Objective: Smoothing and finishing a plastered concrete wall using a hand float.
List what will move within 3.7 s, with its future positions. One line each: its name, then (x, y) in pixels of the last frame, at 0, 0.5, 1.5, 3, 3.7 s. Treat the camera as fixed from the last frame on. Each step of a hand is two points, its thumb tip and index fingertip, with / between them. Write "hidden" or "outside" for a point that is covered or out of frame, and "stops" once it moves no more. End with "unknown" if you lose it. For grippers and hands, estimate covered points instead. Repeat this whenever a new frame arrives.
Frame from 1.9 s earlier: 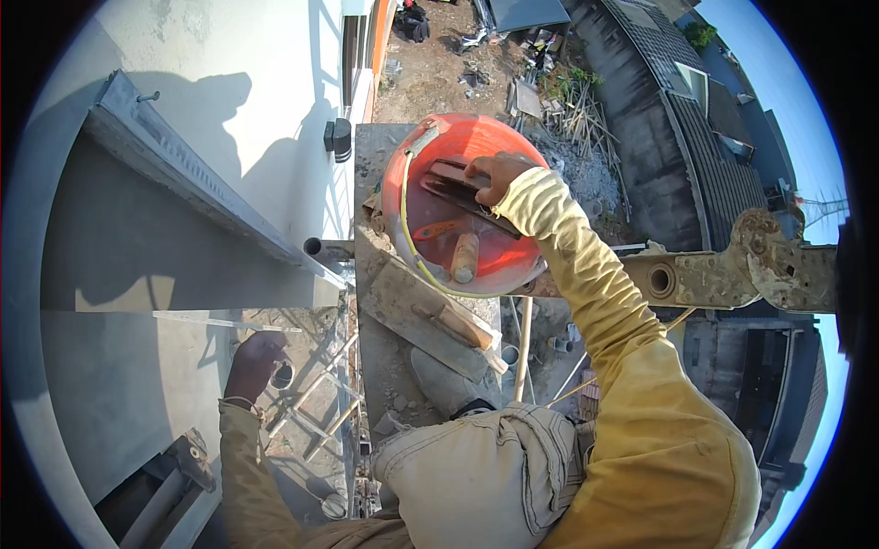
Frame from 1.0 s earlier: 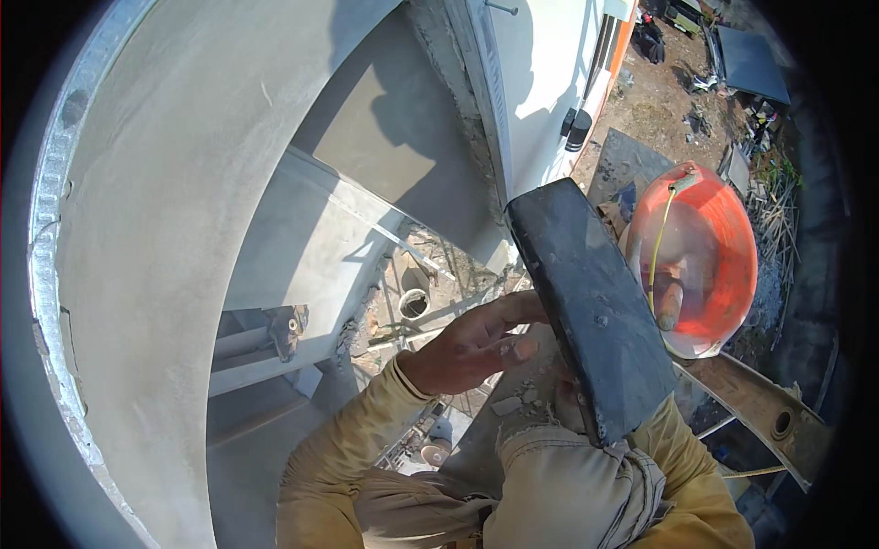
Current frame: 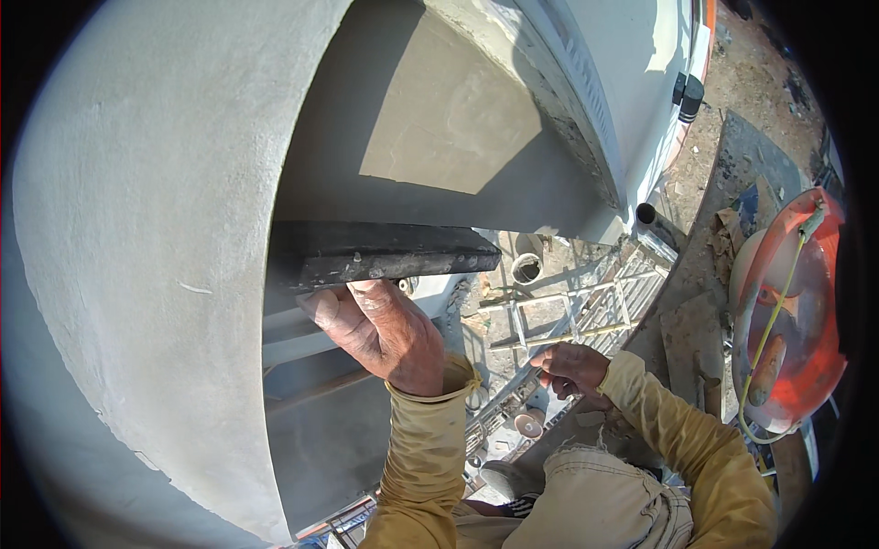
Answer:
black hand float: (382, 255) (485, 253) (402, 243) (367, 246) (356, 248)
left hand: (358, 283)/(315, 250) (476, 257)/(457, 240) (351, 240)/(345, 218) (311, 267)/(310, 232) (328, 284)/(314, 246)
right hand: (545, 363)/(535, 365) (557, 356)/(549, 357) (561, 352)/(558, 352) (574, 339)/(570, 337) (581, 341)/(578, 340)

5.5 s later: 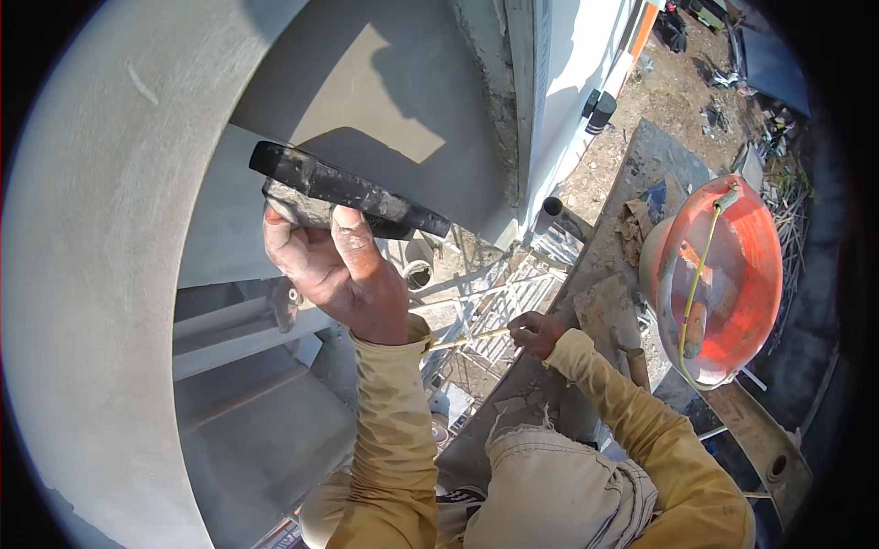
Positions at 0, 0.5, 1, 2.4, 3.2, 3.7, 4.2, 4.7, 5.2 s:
black hand float: (346, 192) (346, 182) (381, 189) (417, 217) (408, 223) (396, 229) (427, 228) (444, 231) (452, 232)
left hand: (341, 223)/(295, 202) (344, 219)/(299, 194) (376, 213)/(341, 189) (358, 186)/(367, 179) (334, 208)/(326, 178) (309, 215)/(309, 187) (389, 227)/(383, 209) (413, 214)/(409, 203) (431, 224)/(420, 213)
right hand: (512, 330)/(512, 326) (521, 338)/(520, 336) (517, 342)/(516, 338) (517, 346)/(518, 336) (512, 351)/(514, 338) (512, 350)/(514, 338) (509, 347)/(513, 337) (507, 342)/(509, 333) (509, 338)/(512, 329)

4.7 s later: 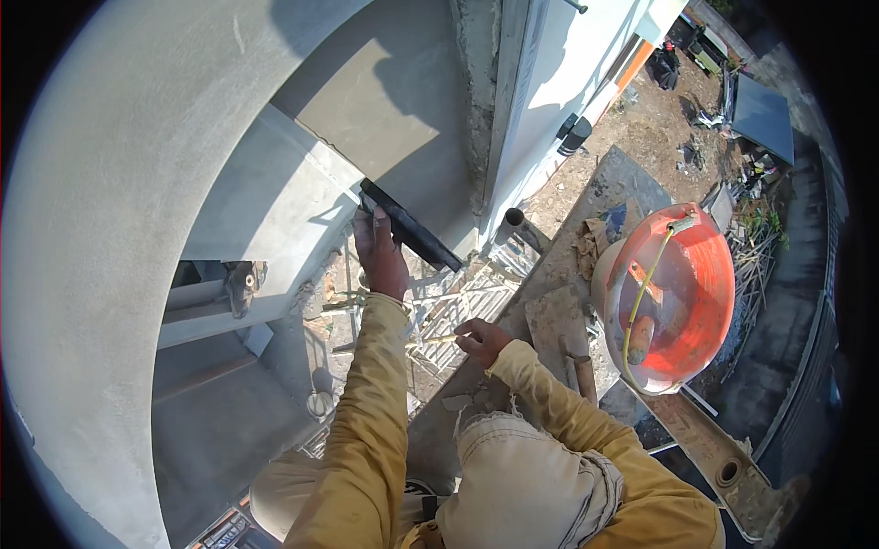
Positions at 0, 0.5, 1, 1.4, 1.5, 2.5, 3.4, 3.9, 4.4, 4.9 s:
black hand float: (409, 226) (415, 230) (416, 231) (395, 218) (408, 224) (396, 215) (450, 279) (411, 167) (439, 224) (341, 117)
left hand: (382, 207)/(379, 197) (397, 220)/(388, 208) (414, 230)/(394, 217) (395, 229)/(366, 211) (408, 225)/(385, 211) (396, 229)/(368, 214) (408, 303)/(423, 283) (345, 363)/(338, 338) (336, 430)/(329, 412) (332, 417)/(325, 402)
right hand: (458, 341)/(460, 333) (461, 337)/(464, 329) (459, 336)/(461, 328) (458, 333)/(460, 327) (453, 332)/(455, 324) (456, 334)/(458, 329) (444, 298)/(460, 274) (408, 207)/(436, 182) (437, 236)/(455, 228) (361, 180)/(398, 125)

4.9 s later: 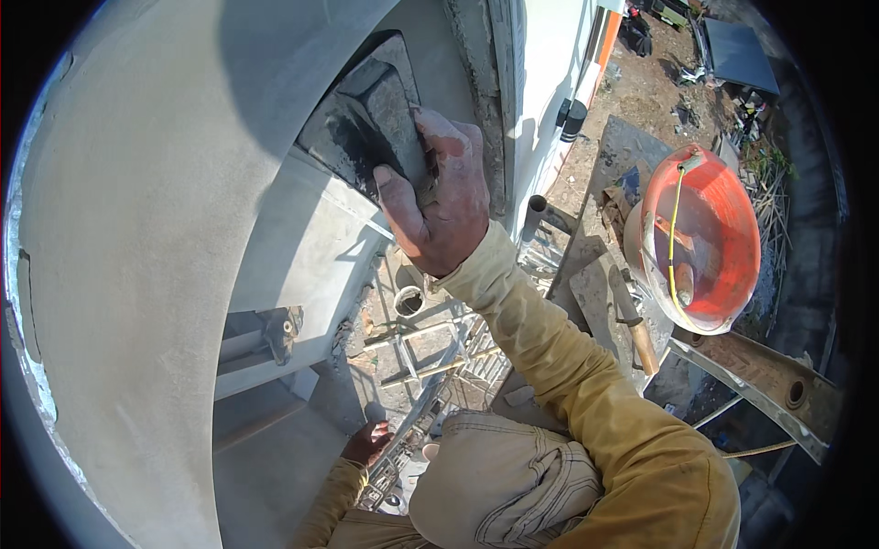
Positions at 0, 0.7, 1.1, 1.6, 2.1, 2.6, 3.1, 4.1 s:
black hand float: (368, 121) (380, 142) (421, 168) (432, 153) (369, 88) (471, 175) (451, 184) (427, 191)
left hand: (394, 437)/(384, 425) (389, 424)/(381, 416) (390, 423)/(380, 412) (390, 420)/(379, 409) (391, 419)/(383, 409) (394, 417)/(384, 406) (394, 415)/(386, 407) (400, 416)/(393, 407)
right hand: (396, 176)/(421, 118) (408, 201)/(426, 150) (448, 214)/(468, 171) (446, 187)/(462, 140) (376, 132)/(397, 56) (468, 178)/(492, 149) (449, 171)/(478, 139) (427, 199)/(450, 158)

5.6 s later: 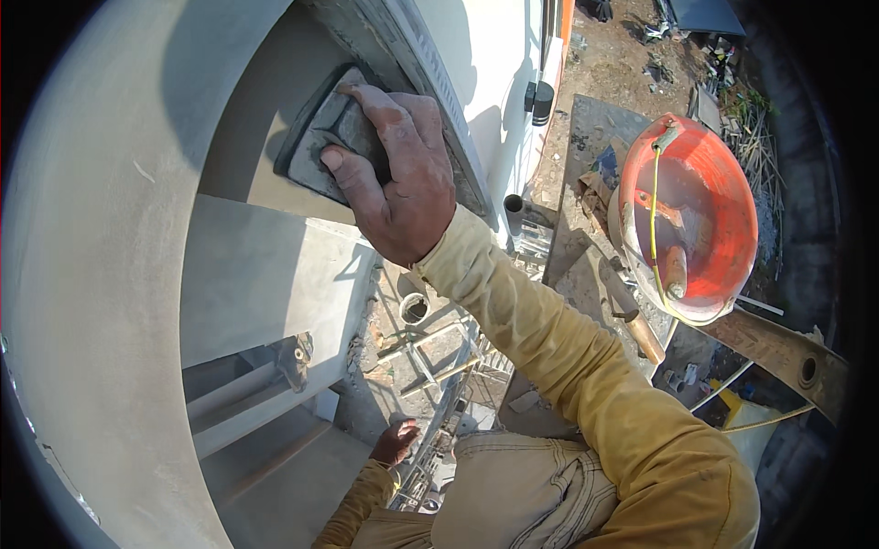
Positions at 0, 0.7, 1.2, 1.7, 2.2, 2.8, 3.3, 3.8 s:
black hand float: (336, 137) (656, 262) (689, 234) (545, 141) (309, 97) (344, 122) (273, 87) (259, 141)
left hand: (416, 430)/(412, 422) (413, 410)/(411, 402) (412, 409)/(408, 400) (410, 414)/(406, 405) (411, 433)/(406, 426) (408, 431)/(403, 424) (398, 437)/(393, 432) (397, 432)/(387, 424)
right hand: (348, 164)/(363, 104) (668, 196)/(657, 168) (666, 194)/(670, 185) (582, 195)/(602, 108) (343, 134)/(358, 69) (363, 150)/(378, 91) (297, 124)/(306, 47) (295, 212)/(284, 121)

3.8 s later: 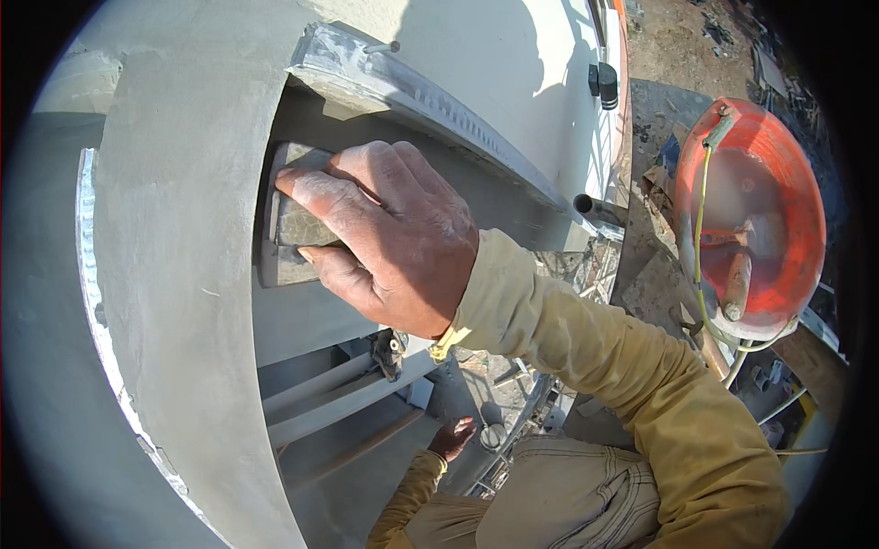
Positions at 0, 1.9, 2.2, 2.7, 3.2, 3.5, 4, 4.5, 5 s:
black hand float: (302, 213) (461, 257) (321, 270) (367, 263) (507, 322) (514, 332) (479, 334) (319, 269) (317, 197)
left hand: (473, 426)/(467, 417) (482, 422)/(476, 414) (485, 420)/(481, 411) (487, 418)/(485, 410) (503, 404)/(486, 372) (509, 398)/(464, 353) (487, 362)/(464, 350) (486, 368)/(464, 349) (490, 375)/(472, 357)
right hand: (347, 260)/(316, 199) (450, 232)/(463, 188) (380, 279)/(353, 241) (413, 283)/(395, 240) (536, 289)/(532, 280) (520, 321)/(507, 324) (485, 354)/(495, 313) (372, 279)/(348, 235) (374, 239)/(364, 192)

